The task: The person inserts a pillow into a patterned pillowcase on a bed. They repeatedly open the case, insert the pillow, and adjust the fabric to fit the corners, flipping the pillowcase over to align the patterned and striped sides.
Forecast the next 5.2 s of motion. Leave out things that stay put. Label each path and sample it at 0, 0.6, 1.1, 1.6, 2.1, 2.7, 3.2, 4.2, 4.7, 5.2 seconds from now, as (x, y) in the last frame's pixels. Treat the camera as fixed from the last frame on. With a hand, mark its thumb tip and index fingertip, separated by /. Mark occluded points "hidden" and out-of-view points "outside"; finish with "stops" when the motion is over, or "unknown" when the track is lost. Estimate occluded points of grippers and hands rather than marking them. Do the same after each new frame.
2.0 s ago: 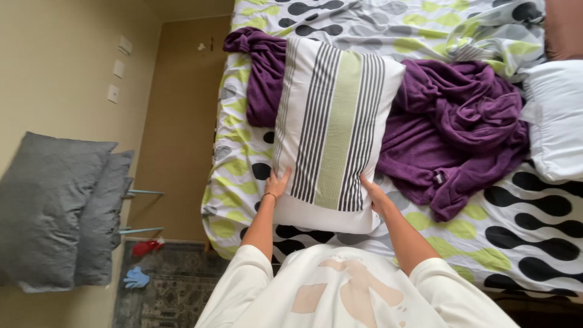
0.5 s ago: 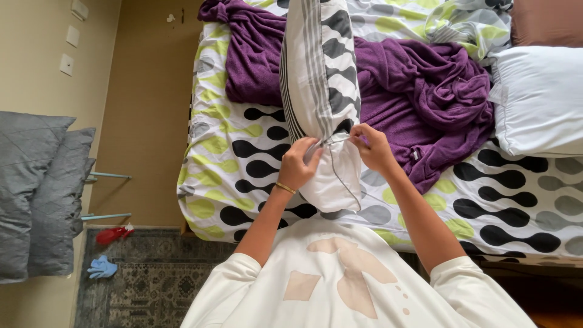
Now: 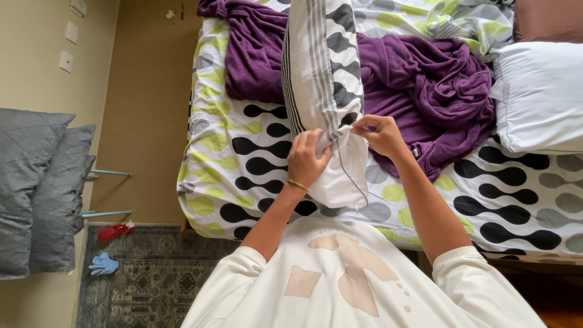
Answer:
patterned and striped pillowcase: (322, 68) (316, 78) (315, 84) (314, 91) (316, 98) (326, 105) (317, 99) (316, 94) (323, 65) (315, 65)
white pillow: (339, 175) (330, 200) (331, 205) (328, 215) (331, 219) (343, 222) (329, 215) (326, 210) (322, 172) (324, 160)
left hand: (328, 149)/(322, 131) (320, 156)/(330, 152) (320, 168)/(328, 163) (313, 182)/(321, 182) (316, 188)/(323, 188) (321, 210)/(329, 207) (315, 198)/(313, 198) (311, 113)/(302, 126) (250, 87)/(249, 92) (281, 159)/(278, 151)
right hand: (354, 132)/(353, 127) (343, 177)/(337, 175) (353, 180)/(345, 180) (343, 196)/(338, 197) (345, 203)/(339, 204) (352, 191)/(347, 190) (342, 200)/(339, 194) (352, 146)/(348, 151) (348, 99)/(350, 108) (355, 128)/(355, 117)

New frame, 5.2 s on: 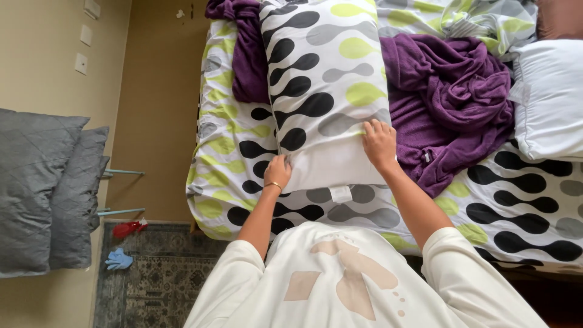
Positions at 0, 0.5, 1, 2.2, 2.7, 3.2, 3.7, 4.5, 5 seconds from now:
patterned and striped pillowcase: (323, 71) (329, 77) (324, 76) (340, 91) (344, 94) (342, 96) (348, 100) (347, 96) (349, 103)
white pillow: (332, 166) (332, 178) (335, 175) (327, 193) (329, 199) (335, 191) (339, 197) (337, 186) (341, 197)
left hand: (289, 165)/(287, 157) (295, 153)/(295, 153) (315, 154)/(319, 153) (306, 171)/(313, 171) (312, 174)/(313, 177) (320, 173)/(321, 172) (321, 184)/(323, 185) (319, 168)/(322, 169) (321, 183)/(324, 187)
right hand: (364, 133)/(364, 122) (363, 154)/(358, 156) (360, 150)/(354, 149) (352, 180)/(346, 179) (351, 188)/(346, 186) (355, 173)/(354, 169) (360, 176)/(358, 177) (362, 167)/(361, 168) (366, 182)/(360, 180)

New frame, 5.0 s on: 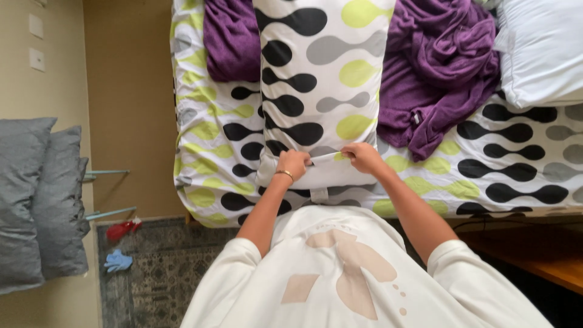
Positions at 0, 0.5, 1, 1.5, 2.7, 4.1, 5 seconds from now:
patterned and striped pillowcase: (322, 75) (325, 73) (331, 75) (328, 76) (378, 50) (333, 25) (288, 39)
white pillow: (325, 174) (321, 175) (319, 179) (316, 176) (296, 144) (309, 162) (307, 150)
left hand: (304, 162)/(307, 166) (302, 160)/(303, 162) (300, 163)/(301, 165) (294, 176)/(292, 175) (333, 158)/(336, 159) (312, 62)/(315, 57) (295, 80)/(296, 82)
right hand: (349, 155)/(342, 155) (344, 163)/(337, 162) (340, 171)/(337, 170) (337, 184)/(340, 185) (352, 131)/(376, 109) (328, 67)/(338, 46) (328, 110)/(324, 107)

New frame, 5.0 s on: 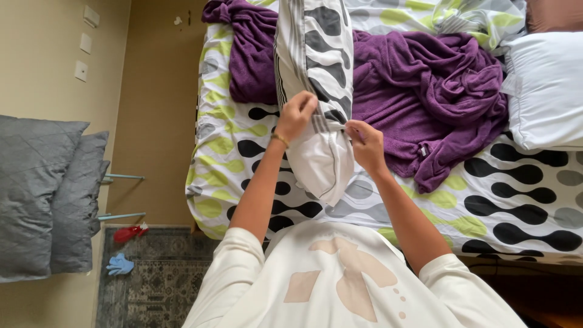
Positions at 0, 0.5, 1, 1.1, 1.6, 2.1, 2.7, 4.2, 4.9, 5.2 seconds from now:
patterned and striped pillowcase: (315, 64) (335, 72) (331, 73) (330, 78) (333, 75) (334, 77) (336, 76) (340, 105) (333, 110) (330, 98)
white pillow: (322, 166) (326, 170) (321, 168) (319, 182) (323, 176) (321, 177) (324, 173) (323, 226) (320, 227) (322, 217)
left hand: (317, 100)/(318, 102) (318, 147)/(315, 134) (312, 143)/(308, 127) (311, 149)/(313, 139) (307, 140)/(306, 141) (305, 139)/(306, 139) (307, 137)/(310, 137) (305, 211)/(312, 212) (308, 195)/(297, 196) (351, 120)/(317, 111)
right hand: (346, 130)/(343, 127) (348, 147)/(343, 140) (337, 143)/(332, 140) (335, 164)/(330, 163) (345, 154)/(340, 149) (345, 156)/(339, 153) (347, 152)/(343, 149) (346, 197)/(340, 195) (342, 220)/(339, 217) (333, 190)/(332, 187)

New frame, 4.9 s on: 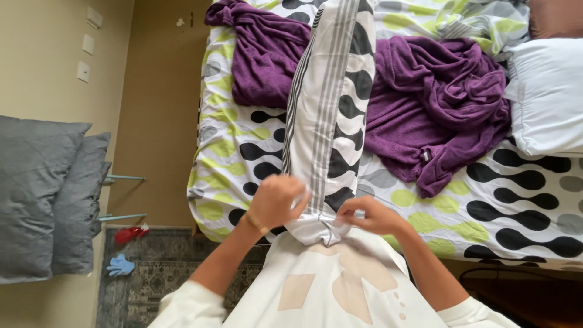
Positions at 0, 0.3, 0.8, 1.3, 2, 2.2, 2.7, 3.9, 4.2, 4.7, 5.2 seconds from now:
patterned and striped pillowcase: (330, 111) (326, 100) (330, 80) (328, 79) (321, 79) (324, 77) (320, 89) (331, 93) (326, 78) (321, 76) (319, 76)
white pillow: (319, 228) (321, 218) (310, 195) (325, 170) (328, 170) (330, 171) (328, 188) (337, 188) (338, 173) (330, 187) (331, 182)
left hand: (307, 196)/(295, 198) (348, 121)/(314, 113) (292, 50)/(295, 44) (297, 158)/(292, 145) (301, 150)/(303, 149) (302, 150)/(304, 151) (295, 172)/(302, 174) (308, 176)/(305, 162) (311, 149)/(301, 132) (318, 165)/(313, 139) (311, 148)/(310, 143)
right hand: (341, 220)/(338, 218) (331, 191)/(330, 188) (360, 167)/(363, 157) (346, 161)/(346, 150) (351, 146)/(350, 139) (361, 148)/(354, 145) (352, 168)/(345, 170) (373, 146)/(378, 146) (357, 116)/(364, 112) (310, 143)/(315, 139) (333, 147)/(335, 137)

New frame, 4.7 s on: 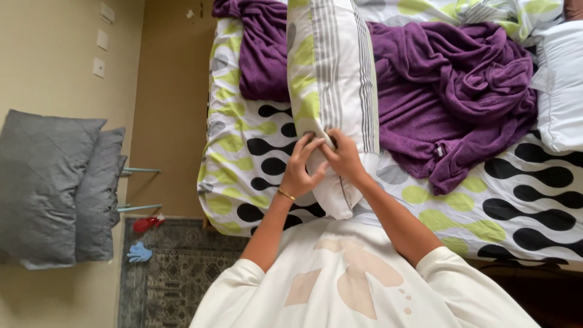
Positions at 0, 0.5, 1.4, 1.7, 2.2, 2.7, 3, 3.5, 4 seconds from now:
patterned and striped pillowcase: (332, 75) (329, 74) (336, 81) (338, 80) (333, 85) (324, 96) (335, 105) (329, 110) (325, 109)
white pillow: (339, 189) (339, 184) (339, 196) (344, 194) (335, 201) (332, 224) (351, 231) (349, 232) (340, 232)
left hand: (327, 166)/(322, 139) (320, 149)/(318, 144) (322, 154)/(323, 152) (334, 155)/(335, 155) (323, 167)/(326, 167) (319, 190)/(319, 195) (333, 232)/(319, 234) (328, 238)/(317, 240) (323, 229)/(310, 227)
right hand: (319, 143)/(324, 139) (343, 149)/(345, 138) (343, 160)/(350, 141) (353, 149)/(352, 145) (356, 170)/(352, 171) (346, 210)/(343, 211) (353, 204)/(352, 205) (346, 203)/(344, 206) (351, 209)/(348, 210)

